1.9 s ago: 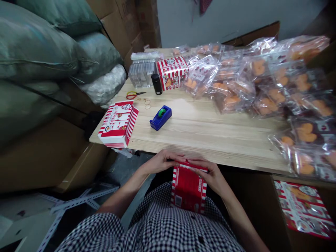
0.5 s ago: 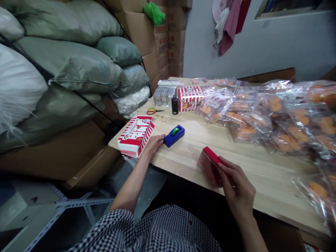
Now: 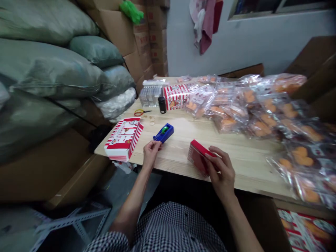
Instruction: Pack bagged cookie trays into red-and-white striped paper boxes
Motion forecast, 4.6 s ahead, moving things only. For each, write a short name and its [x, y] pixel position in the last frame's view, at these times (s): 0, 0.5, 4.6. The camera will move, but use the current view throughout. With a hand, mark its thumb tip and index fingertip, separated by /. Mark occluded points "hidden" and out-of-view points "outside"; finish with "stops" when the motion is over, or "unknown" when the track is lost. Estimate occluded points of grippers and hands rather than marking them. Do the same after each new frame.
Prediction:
left hand: [162, 143]/[162, 145] [204, 152]/[204, 156] [111, 136]/[111, 130]
right hand: [211, 162]/[205, 157] [210, 161]/[208, 151] [209, 181]/[209, 173]

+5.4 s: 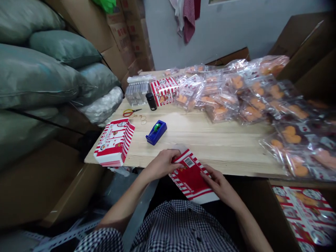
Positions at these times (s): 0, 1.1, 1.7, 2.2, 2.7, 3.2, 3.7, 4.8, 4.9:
red-and-white striped paper box: [191, 176] [197, 154] [192, 158] [196, 175] [197, 186] [190, 186] [187, 189] [192, 191] [191, 191]
left hand: [185, 166]/[183, 164] [199, 171]/[187, 152] [193, 163]/[189, 157] [192, 174]/[191, 167] [187, 169]/[191, 167] [179, 166]/[175, 154] [173, 162]/[174, 165] [181, 160]/[181, 155] [180, 161]/[182, 160]
right hand: [202, 173]/[194, 165] [189, 170]/[213, 150] [191, 178]/[214, 150] [194, 178]/[195, 171] [212, 179]/[202, 167] [202, 176]/[195, 168] [199, 173]/[198, 158] [202, 161]/[198, 155] [202, 163]/[199, 158]

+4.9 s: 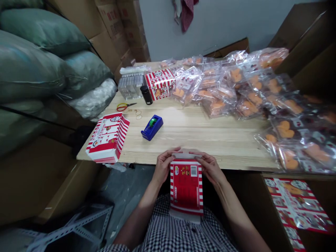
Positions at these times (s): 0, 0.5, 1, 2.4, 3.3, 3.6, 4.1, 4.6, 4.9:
red-and-white striped paper box: [186, 187] [186, 182] [189, 190] [189, 204] [191, 203] [191, 203] [192, 209] stops
left hand: [175, 157]/[177, 156] [177, 155]/[178, 151] [177, 161]/[177, 151] [180, 173]/[185, 168] [184, 177]/[189, 173] [184, 173]/[189, 171] [184, 183]/[191, 178] [183, 188]/[191, 176] [182, 191]/[191, 181]
right hand: [198, 158]/[195, 154] [196, 153]/[194, 151] [199, 158]/[198, 156] [195, 174]/[192, 170] [200, 179]/[193, 174] [198, 175]/[193, 172] [202, 182]/[195, 178] [204, 182]/[196, 177] [205, 189]/[195, 181]

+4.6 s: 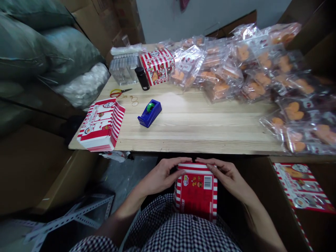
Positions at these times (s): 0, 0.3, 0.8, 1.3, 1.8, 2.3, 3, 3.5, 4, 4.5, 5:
red-and-white striped paper box: [196, 191] [196, 193] [198, 190] [206, 194] [204, 196] [204, 192] [202, 190] [189, 183] [188, 181] [197, 179] [199, 178]
left hand: [186, 172]/[194, 160] [184, 175]/[194, 165] [182, 182]/[196, 171] [176, 193]/[197, 188] [181, 194]/[200, 187] [184, 190]/[202, 184] [185, 185]/[199, 178] [178, 163]/[182, 156] [176, 161]/[178, 157] [144, 116]/[141, 116] [141, 113]/[141, 115]
right hand: [208, 165]/[199, 161] [210, 172]/[199, 165] [210, 171]/[206, 157] [229, 182]/[205, 163] [220, 185]/[214, 175] [217, 183]/[211, 174] [214, 177]/[207, 164] [199, 169]/[194, 158] [195, 162]/[190, 157] [209, 162]/[207, 159] [211, 162]/[209, 158]

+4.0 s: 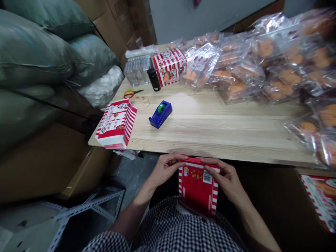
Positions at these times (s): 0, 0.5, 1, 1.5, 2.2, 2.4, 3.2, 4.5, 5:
red-and-white striped paper box: [198, 186] [209, 186] [210, 184] [214, 186] [217, 189] [213, 187] [211, 201] [199, 151] [195, 166]
left hand: [186, 165]/[189, 160] [155, 116]/[152, 116] [152, 114]/[152, 116] [154, 126]/[153, 128] [217, 201]/[197, 161] [214, 196]/[195, 161] [200, 175]/[203, 163] [191, 142]/[193, 129] [185, 155]/[189, 142]
right hand: [206, 167]/[201, 162] [223, 169]/[220, 165] [225, 169]/[223, 164] [233, 171]/[233, 166] [227, 206]/[222, 202] [225, 206]/[218, 202] [223, 180]/[220, 176] [236, 137]/[235, 124] [213, 149]/[206, 128]

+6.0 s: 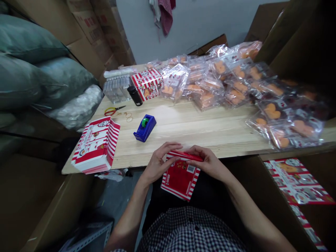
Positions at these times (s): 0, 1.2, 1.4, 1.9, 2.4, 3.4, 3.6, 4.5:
red-and-white striped paper box: [181, 175] [177, 179] [178, 181] [176, 178] [183, 181] [175, 189] [174, 188] [175, 185]
left hand: [180, 158]/[184, 148] [141, 130]/[139, 132] [138, 132]/[137, 133] [136, 136]/[138, 137] [137, 140]/[136, 143] [165, 174]/[161, 160] [162, 172]/[149, 152] [165, 170]/[156, 154]
right hand: [187, 162]/[185, 154] [190, 162]/[185, 154] [187, 163]/[181, 157] [185, 165]/[181, 157] [193, 162]/[187, 153] [181, 175]/[173, 166] [180, 173]/[172, 167] [185, 163]/[178, 159]

